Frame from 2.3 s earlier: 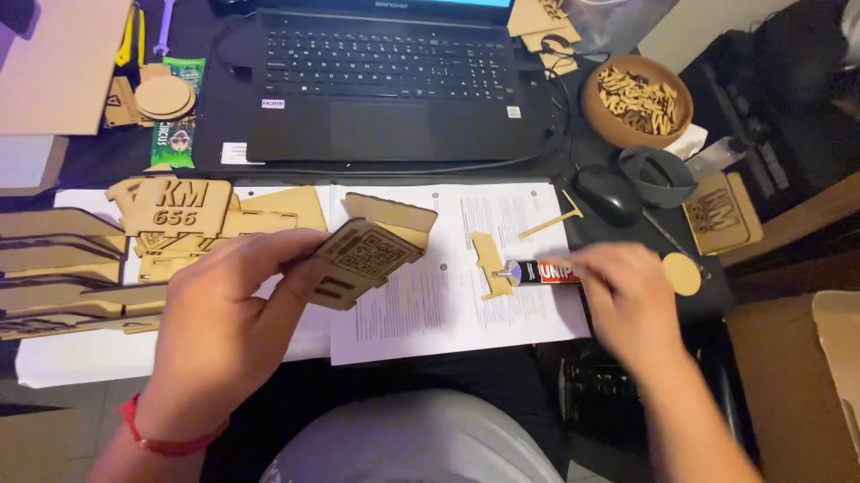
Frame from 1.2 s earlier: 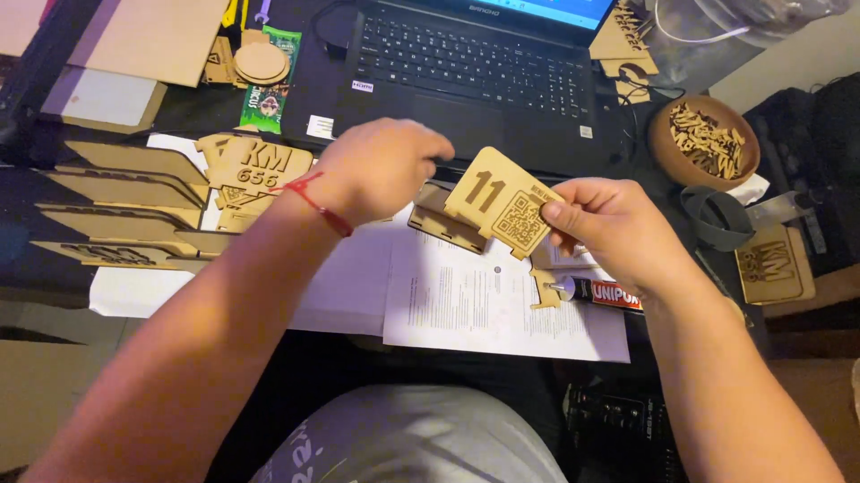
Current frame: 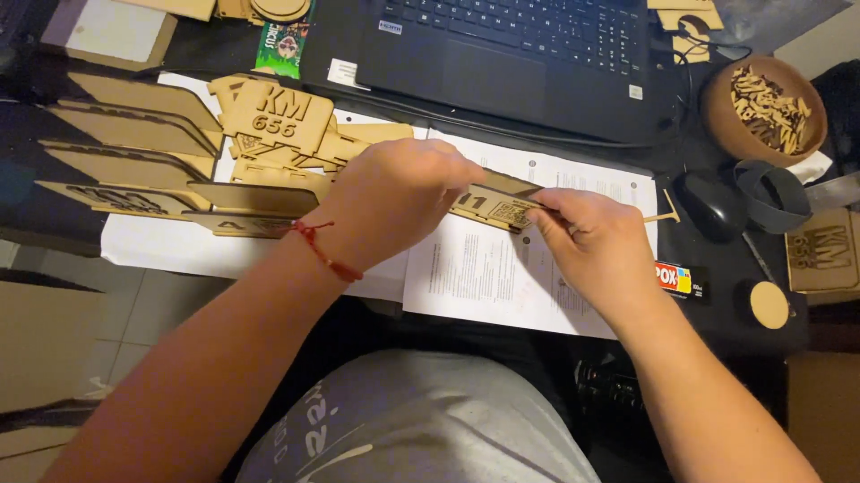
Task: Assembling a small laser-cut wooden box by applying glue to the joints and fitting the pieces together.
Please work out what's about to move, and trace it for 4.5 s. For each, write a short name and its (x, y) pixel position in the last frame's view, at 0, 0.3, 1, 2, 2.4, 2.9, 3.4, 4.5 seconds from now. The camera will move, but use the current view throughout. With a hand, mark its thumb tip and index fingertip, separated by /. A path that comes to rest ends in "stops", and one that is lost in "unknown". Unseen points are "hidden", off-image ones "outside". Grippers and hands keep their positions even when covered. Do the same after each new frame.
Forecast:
wooden panel engraved with 11 and a QR code: (492, 204) (489, 204) (486, 205) (486, 205) (489, 206) (484, 204) (578, 343) outside
wooden holder base with upright KM panel: (500, 188) (497, 188) (498, 187) (491, 184) (493, 183) (499, 185) (570, 398) outside
left hand: (448, 169)/(475, 196) (455, 163)/(461, 191) (449, 178)/(460, 188) (430, 191)/(452, 193) (429, 195)/(453, 192) (460, 189)/(451, 195) (522, 318)/(553, 296) outside
right hand: (537, 213)/(531, 204) (536, 213)/(531, 201) (535, 217)/(531, 204) (537, 217)/(530, 209) (529, 223)/(532, 218) (529, 212)/(535, 213) (573, 425)/(655, 259) outside

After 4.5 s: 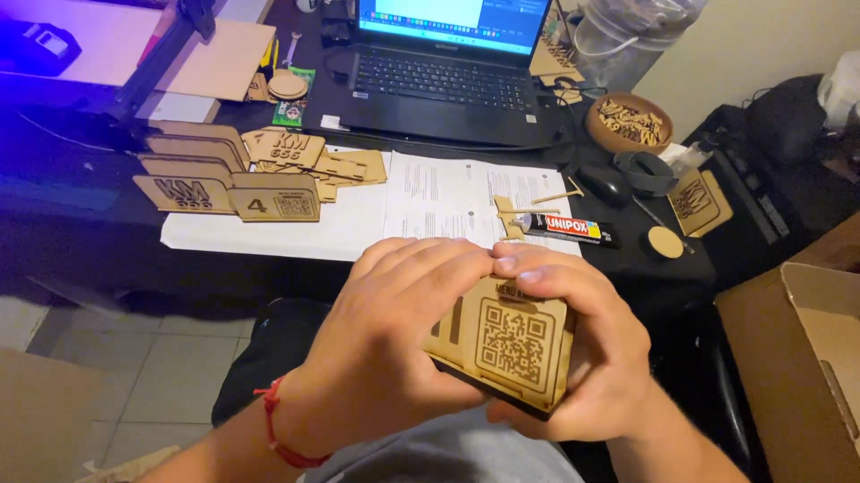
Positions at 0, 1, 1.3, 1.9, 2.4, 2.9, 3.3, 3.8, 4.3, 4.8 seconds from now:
wooden panel engraved with 11 and a QR code: (497, 338) (520, 317) (515, 304) (505, 336) (465, 331) (460, 335) (476, 318) (498, 310) (472, 339) (489, 368)
wooden holder base with upright KM panel: (497, 386) (516, 378) (517, 365) (573, 354) (498, 355) (512, 342) (523, 341) (543, 328) (508, 355) (529, 372)
left hand: (503, 376)/(499, 271) (493, 402)/(475, 236) (488, 389)/(473, 236) (493, 410)/(485, 272) (497, 393)/(491, 304) (490, 395)/(479, 279) (478, 383)/(468, 241) (490, 355)/(536, 234) outside/(512, 250) (526, 480)/(529, 282)
right hand: (494, 417)/(524, 283) (573, 421)/(583, 253) (587, 401)/(626, 263) (543, 457)/(564, 261) (522, 363)/(488, 264) (483, 399)/(497, 247) (472, 405)/(525, 280) (485, 388)/(545, 252) (451, 389)/(491, 291) (471, 410)/(567, 367)

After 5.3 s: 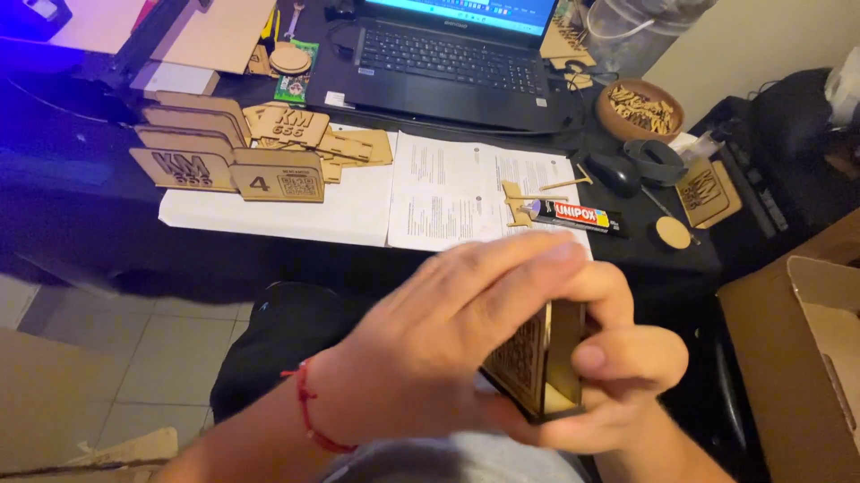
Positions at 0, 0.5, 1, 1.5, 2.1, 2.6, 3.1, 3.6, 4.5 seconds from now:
wooden panel engraved with 11 and a QR code: (519, 354) (467, 352) (469, 390) (461, 399) (460, 404) (461, 387) (474, 357) (511, 337) (532, 332)
wooden holder base with upright KM panel: (564, 360) (469, 392) (468, 421) (462, 426) (460, 428) (464, 419) (474, 393) (445, 331) (533, 271)
left hand: (569, 408)/(565, 262) (448, 352)/(450, 324) (435, 362)/(452, 358) (424, 378)/(452, 361) (438, 370)/(454, 357) (457, 400)/(454, 358) (454, 355)/(465, 306) (418, 375)/(420, 378) (513, 408)/(517, 265)
right hand: (488, 401)/(596, 365) (455, 402)/(475, 304) (451, 420)/(468, 345) (445, 419)/(467, 347) (447, 423)/(468, 354) (448, 430)/(473, 346) (462, 416)/(482, 309) (528, 414)/(560, 285) (537, 409)/(594, 262)

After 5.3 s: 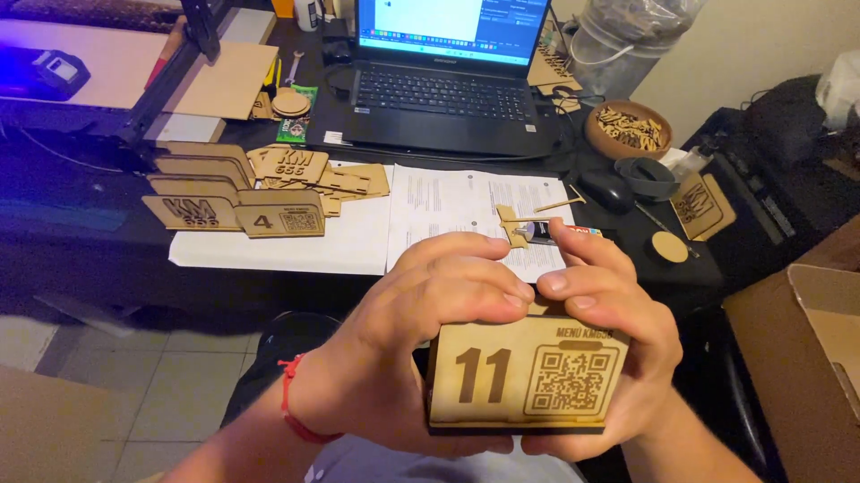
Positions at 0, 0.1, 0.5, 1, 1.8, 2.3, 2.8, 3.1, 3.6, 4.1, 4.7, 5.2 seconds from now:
wooden panel engraved with 11 and a QR code: (527, 372) (529, 370) (525, 368) (512, 345) (435, 299) (434, 210) (448, 191) (445, 187) (446, 196) (446, 191) (453, 207) (506, 222)
wooden holder base with upright KM panel: (535, 311) (537, 309) (533, 304) (513, 284) (409, 283) (408, 203) (428, 186) (429, 183) (432, 189) (426, 187) (429, 201) (472, 227)
thin T-shaped wooden stick: (559, 204) (559, 204) (559, 204) (559, 204) (559, 204) (552, 206) (475, 154) (470, 155) (462, 197) (468, 254) (551, 209) (534, 159)
left hand: (515, 445)/(512, 314) (517, 443)/(514, 314) (514, 440)/(511, 310) (501, 424)/(488, 285) (402, 286)/(446, 262) (418, 205)/(435, 195) (439, 188)/(438, 163) (440, 193)/(434, 158) (441, 202)/(432, 162) (438, 195)/(432, 160) (441, 213)/(457, 175) (478, 270)/(473, 185)
right hand: (537, 451)/(582, 308) (538, 451)/(583, 307) (538, 445)/(576, 306) (527, 429)/(551, 280) (542, 271)/(526, 206) (554, 203)/(557, 203) (494, 151)/(486, 146) (488, 154)/(479, 147) (488, 203)/(473, 196) (500, 262)/(481, 257) (560, 206)/(552, 208) (481, 261)/(483, 179)

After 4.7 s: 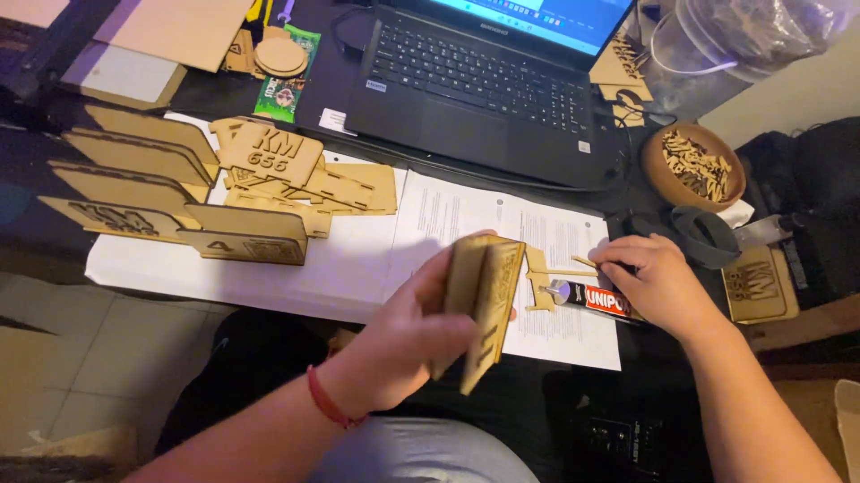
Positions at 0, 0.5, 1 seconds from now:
wooden panel engraved with 11 and a QR code: (494, 314) (576, 380) (561, 396)
wooden holder base with upright KM panel: (462, 295) (524, 371) (517, 386)
thin T-shaped wooden stick: (591, 263) (630, 280) (630, 280)
left hand: (481, 339)/(503, 250) (518, 425)/(534, 302) (518, 436)/(529, 318)
right hand: (605, 265)/(592, 261) (535, 453)/(550, 295) (514, 444)/(534, 311)

